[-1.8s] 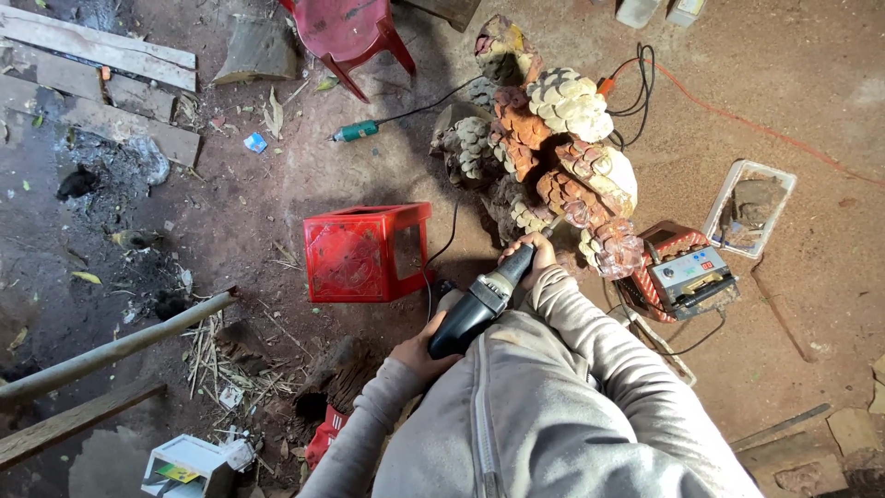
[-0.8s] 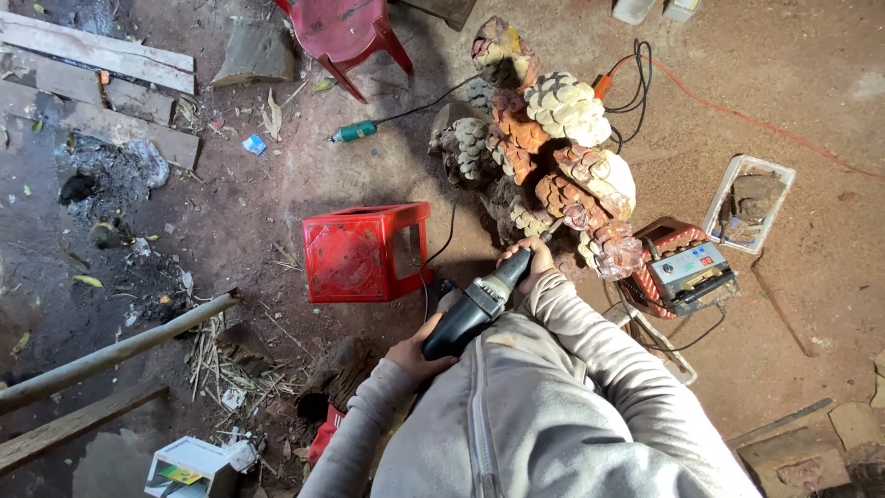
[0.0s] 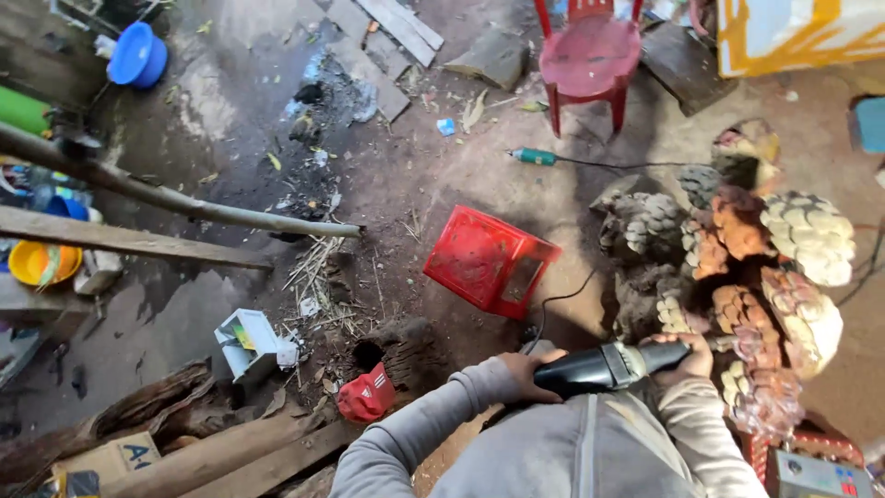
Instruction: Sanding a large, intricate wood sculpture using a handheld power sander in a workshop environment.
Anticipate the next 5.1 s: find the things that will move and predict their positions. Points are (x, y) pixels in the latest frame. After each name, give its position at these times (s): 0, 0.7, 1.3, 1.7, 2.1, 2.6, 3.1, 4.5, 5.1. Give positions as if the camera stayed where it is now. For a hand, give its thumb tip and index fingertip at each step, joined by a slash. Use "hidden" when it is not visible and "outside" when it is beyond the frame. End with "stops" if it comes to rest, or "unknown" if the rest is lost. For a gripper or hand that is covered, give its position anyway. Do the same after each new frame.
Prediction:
black and silver handheld power sander: (613, 367) (601, 371) (590, 365) (588, 363) (587, 370) (595, 378) (600, 379) (582, 374) (590, 372)
left hand: (561, 403)/(550, 371) (562, 410)/(545, 372) (547, 407)/(548, 351) (544, 406)/(545, 351) (541, 412)/(541, 359) (558, 424)/(546, 382) (558, 427)/(554, 373) (540, 424)/(538, 369) (547, 420)/(544, 368)
right hand: (679, 335)/(680, 340) (667, 337)/(667, 340) (659, 332)/(657, 335) (654, 329)/(652, 332) (651, 335)/(650, 338) (659, 338)/(658, 342) (661, 336)/(661, 340) (641, 333)/(639, 336) (648, 329)/(648, 332)

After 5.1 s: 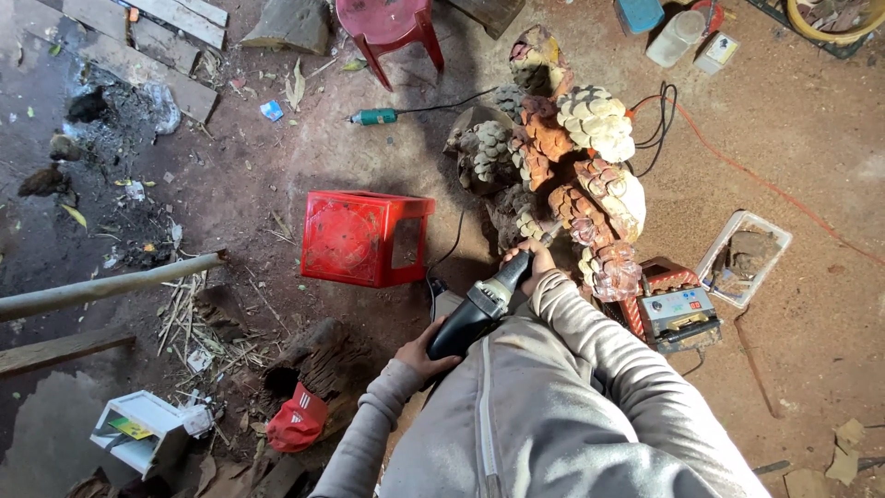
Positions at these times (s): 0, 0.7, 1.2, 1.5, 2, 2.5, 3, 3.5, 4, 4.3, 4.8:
black and silver handheld power sander: (481, 303) (480, 302) (479, 300) (477, 300) (482, 295) (471, 298) (468, 317) (497, 324) (518, 327) stops
left hand: (459, 362)/(443, 316) (461, 361)/(443, 314) (462, 359)/(444, 314) (462, 359)/(444, 313) (464, 353)/(445, 308) (454, 356)/(436, 311) (433, 373)/(435, 324) (482, 385)/(461, 336) (512, 392)/(485, 346) (514, 395)/(487, 349) (519, 397)/(492, 350)
right hand: (514, 245)/(516, 247) (514, 242)/(514, 244) (511, 240)/(510, 242) (510, 242)/(510, 245) (513, 234)/(511, 239) (505, 238)/(505, 241) (513, 263)/(515, 269) (528, 257)/(530, 261) (536, 255)/(540, 262) stops

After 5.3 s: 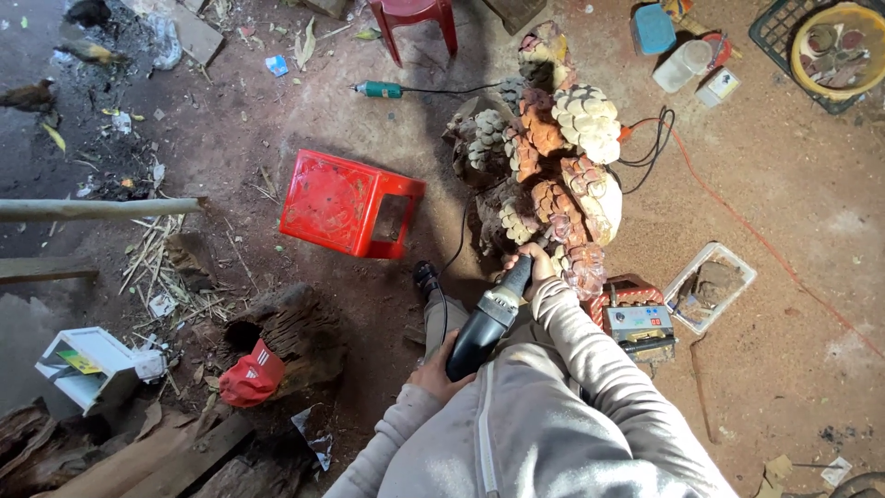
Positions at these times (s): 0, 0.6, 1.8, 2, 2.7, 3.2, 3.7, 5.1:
black and silver handheld power sander: (492, 315) (489, 315) (482, 313) (481, 309) (477, 306) (469, 313) (479, 320) (477, 309)
left hand: (476, 376)/(459, 328) (473, 376)/(456, 328) (469, 372)/(449, 326) (467, 368)/(448, 323) (461, 362)/(444, 316) (455, 370)/(438, 325) (460, 379)/(446, 333) (456, 365)/(443, 321)
right hand: (519, 248)/(522, 257) (519, 250)/(522, 258) (511, 250)/(515, 255) (510, 248)/(514, 254) (507, 244)/(511, 250) (498, 253)/(500, 258) (514, 261)/(516, 266) (513, 251)/(515, 255)

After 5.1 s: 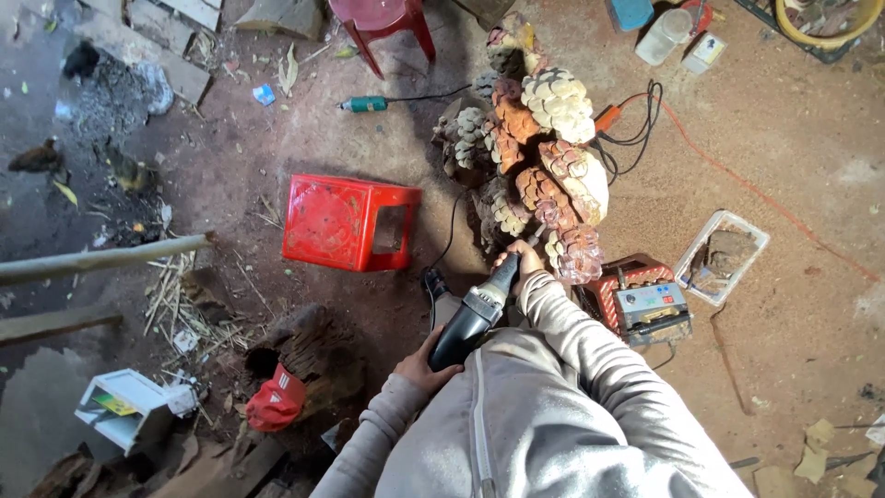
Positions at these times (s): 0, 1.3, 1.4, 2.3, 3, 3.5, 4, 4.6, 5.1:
black and silver handheld power sander: (477, 310) (442, 282) (443, 280) (451, 282) (440, 295) (479, 332) (523, 334) (534, 331) (522, 335)
left hand: (460, 368)/(444, 325) (398, 327)/(406, 275) (399, 325)/(406, 274) (410, 330)/(415, 277) (400, 343)/(410, 304) (467, 393)/(449, 353) (522, 397)/(492, 363) (536, 395)/(504, 362) (525, 398)/(494, 358)
right hand: (508, 247)/(510, 251) (495, 237)/(490, 241) (493, 235)/(489, 239) (499, 235)/(495, 238) (492, 248)/(494, 253) (500, 258)/(496, 270) (527, 259)/(540, 265) (525, 262)/(541, 265) (515, 268)/(538, 273)

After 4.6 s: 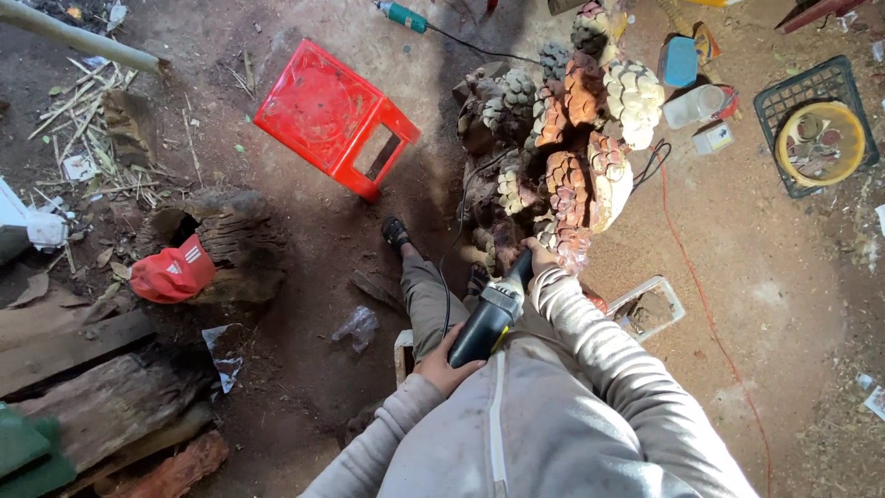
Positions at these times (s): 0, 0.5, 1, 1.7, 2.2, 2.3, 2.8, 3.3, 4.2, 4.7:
black and silver handheld power sander: (495, 306) (485, 304) (476, 294) (471, 290) (469, 283) (467, 281) (466, 272) (463, 267) (450, 269) (444, 281)
left hand: (484, 360)/(459, 321) (473, 359)/(451, 314) (460, 349)/(443, 304) (452, 341)/(438, 297) (446, 332)/(436, 287) (444, 330)/(434, 286) (436, 314)/(430, 271) (432, 310)/(427, 266) (400, 311)/(410, 258) (370, 316)/(393, 265)
right hand: (509, 241)/(520, 251) (505, 240)/(518, 255) (495, 256)/(509, 249) (508, 277)/(516, 243) (505, 272)/(517, 242) (503, 251)/(519, 239) (516, 223)/(518, 240) (508, 222)/(509, 239) (509, 234)/(504, 224) (513, 282)/(504, 257)

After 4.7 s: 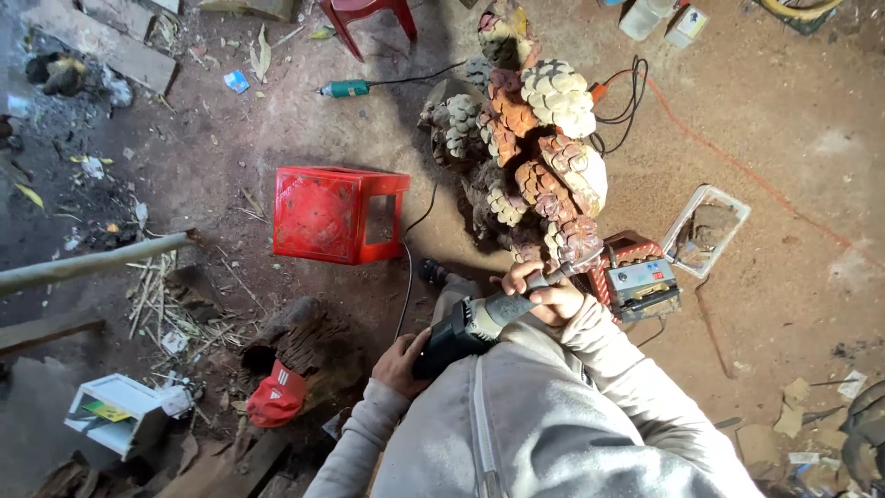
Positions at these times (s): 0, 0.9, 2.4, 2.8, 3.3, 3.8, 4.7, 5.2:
black and silver handheld power sander: (477, 324) (429, 315) (426, 248) (439, 238) (443, 238) (443, 236) (428, 224) (433, 228)
left hand: (434, 376)/(430, 327) (388, 371)/(383, 320) (378, 274)/(388, 235) (379, 262)/(398, 218) (384, 258)/(403, 218) (389, 260)/(405, 216) (378, 249)/(393, 212) (377, 249)/(395, 208)
right hand: (534, 303)/(515, 286) (474, 277)/(473, 269) (491, 219)/(489, 221) (503, 210)/(498, 213) (504, 210)/(503, 210) (504, 206)/(506, 205) (492, 198)/(485, 203) (499, 204)/(495, 208)

